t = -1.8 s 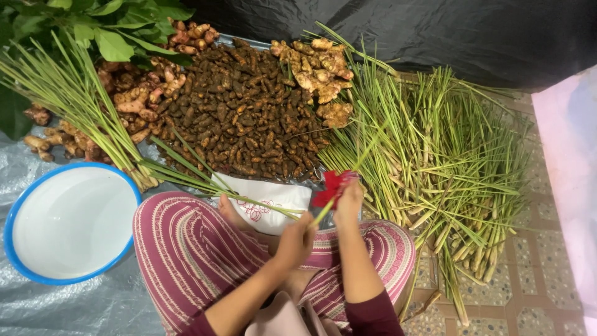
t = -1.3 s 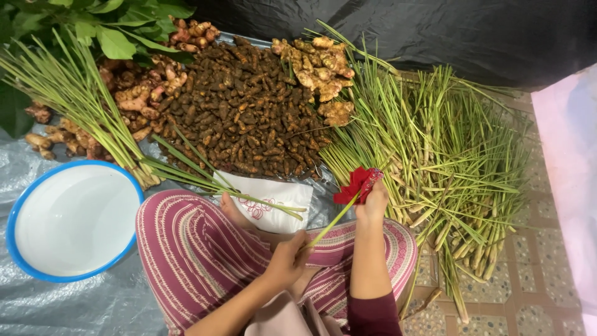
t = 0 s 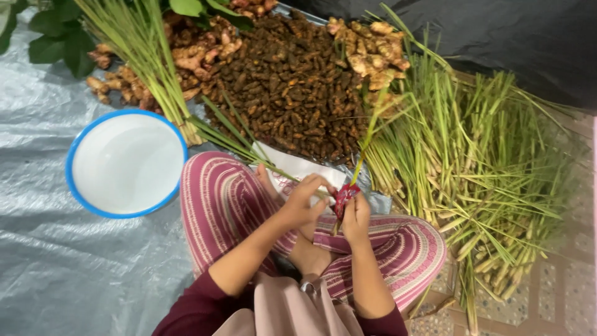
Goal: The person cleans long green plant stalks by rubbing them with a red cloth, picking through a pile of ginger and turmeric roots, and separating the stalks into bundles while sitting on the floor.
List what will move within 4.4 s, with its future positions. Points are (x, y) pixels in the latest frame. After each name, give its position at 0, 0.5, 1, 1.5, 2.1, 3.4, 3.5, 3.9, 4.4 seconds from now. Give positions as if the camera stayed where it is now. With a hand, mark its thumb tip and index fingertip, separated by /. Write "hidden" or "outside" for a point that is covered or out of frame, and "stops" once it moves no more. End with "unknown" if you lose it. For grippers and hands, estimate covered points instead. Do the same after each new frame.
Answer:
red cloth: (344, 198) (313, 213) (347, 181) (323, 190) stops
single lemongrass stalk: (362, 159) (302, 139) (251, 114) (252, 113) (205, 117) (213, 117) stops
left hand: (331, 200)/(333, 192) (308, 155)/(312, 165) (261, 120)/(270, 123) (265, 122)/(273, 124) (209, 113)/(221, 110) (215, 113)/(227, 111) stops
right hand: (355, 194)/(345, 204) (331, 214)/(324, 219) (354, 174)/(355, 181) (326, 201)/(336, 195) (274, 153)/(274, 149) (266, 139)/(267, 141) (265, 139)/(268, 141) (282, 135)/(283, 134) (270, 143)/(271, 139)

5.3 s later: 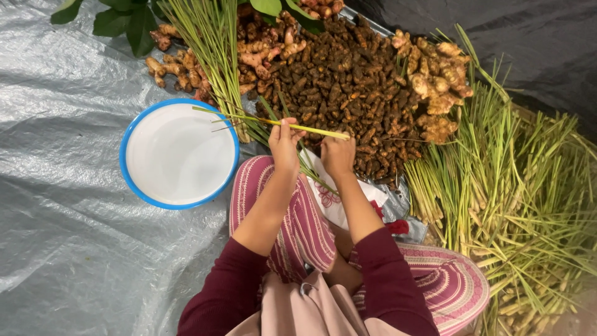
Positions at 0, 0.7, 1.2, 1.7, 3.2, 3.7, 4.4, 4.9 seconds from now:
single lemongrass stalk: (278, 123) (302, 128) (343, 156) (355, 167) (379, 161) (403, 164) (394, 235) hidden
small bunch of lemongrass stalks: (306, 168) (306, 168) (306, 168) (306, 168) (296, 161) (307, 156) (334, 168) (355, 245)
red rubber band: hidden (384, 190) (389, 193) (373, 184) hidden hidden hidden hidden
left hand: (284, 121)/(294, 121) (299, 123)/(309, 125) (347, 163)/(353, 169) (361, 178)/(367, 182) (345, 197)/(346, 197) (348, 193)/(350, 191) (407, 162)/(404, 171) (403, 227)/(393, 226)
right hand: (322, 148)/(324, 146) (382, 195)/(380, 185) (385, 200)/(391, 188) (375, 183)/(382, 177) (374, 199)/(376, 199) (385, 202)/(387, 205) (432, 218)/(437, 209) (424, 220)/(453, 207)

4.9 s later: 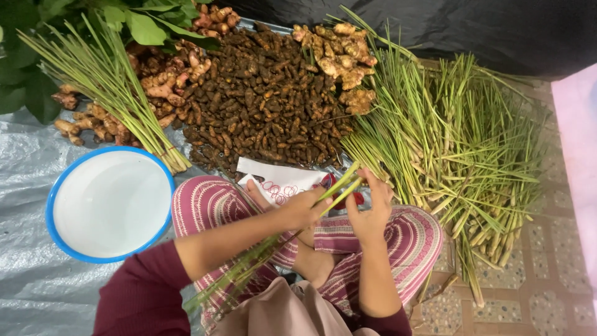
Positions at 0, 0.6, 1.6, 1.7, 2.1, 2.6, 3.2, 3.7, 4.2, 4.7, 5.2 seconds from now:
small bunch of lemongrass stalks: (280, 235) (321, 255) (314, 235) (315, 236) (324, 240) (323, 238) (324, 240) (326, 242) (311, 241) (314, 245) (315, 249)
red rubber band: hidden hidden hidden hidden hidden hidden (428, 178) (394, 197) (397, 196) (400, 194) (403, 193)
left hand: (332, 203)/(328, 206) (356, 223)/(361, 222) (354, 200)/(358, 205) (352, 197)/(363, 206) (360, 202)/(366, 219) (365, 197)/(371, 200) (366, 204)/(376, 209) (370, 201)/(382, 206) (354, 185)/(367, 171) (363, 200)/(382, 185) (364, 200)/(383, 184)
right hand: (349, 190)/(364, 171) (435, 199)/(423, 164) (375, 167)/(416, 142) (382, 169)/(414, 145) (395, 176)/(406, 154) (408, 169)/(415, 147) (410, 184)/(424, 163) (371, 213)/(377, 204) (429, 190)/(412, 219) (392, 173)/(401, 155) (385, 193)/(424, 164)

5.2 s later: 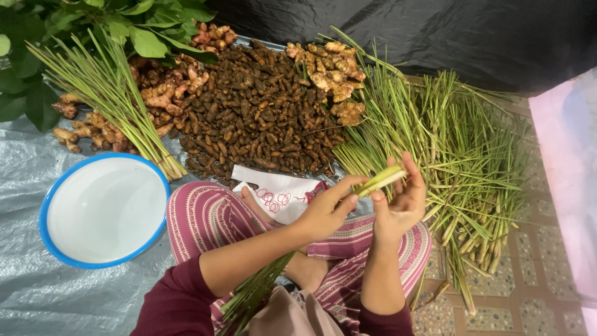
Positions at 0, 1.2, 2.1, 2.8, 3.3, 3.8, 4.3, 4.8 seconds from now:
small bunch of lemongrass stalks: (306, 238) (311, 242) (351, 175) (307, 141) (242, 118) (138, 117) (139, 126) (138, 126)
red rubber band: (389, 189) (384, 197) (460, 245) (319, 211) (263, 180) hidden hidden hidden
left hand: (353, 197)/(370, 181) (366, 211)/(378, 188) (434, 228)/(448, 235) (312, 197)/(326, 185) (263, 159)/(258, 154) (164, 133)/(153, 138) (164, 149)/(152, 151) (162, 148)/(147, 147)
right hand: (372, 189)/(408, 163) (423, 188)/(413, 170) (407, 213)/(414, 200) (331, 211)/(318, 214) (301, 206)/(298, 193) (309, 203)/(302, 202) (304, 208)/(299, 206) (303, 210)/(298, 207)

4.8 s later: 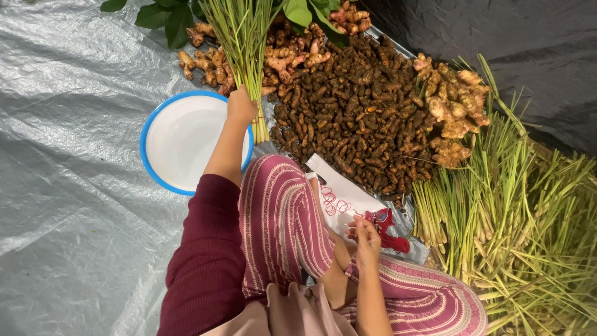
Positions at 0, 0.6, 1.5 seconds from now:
left hand: (259, 102)/(246, 96) (263, 95)/(247, 81) (270, 105)/(246, 77)

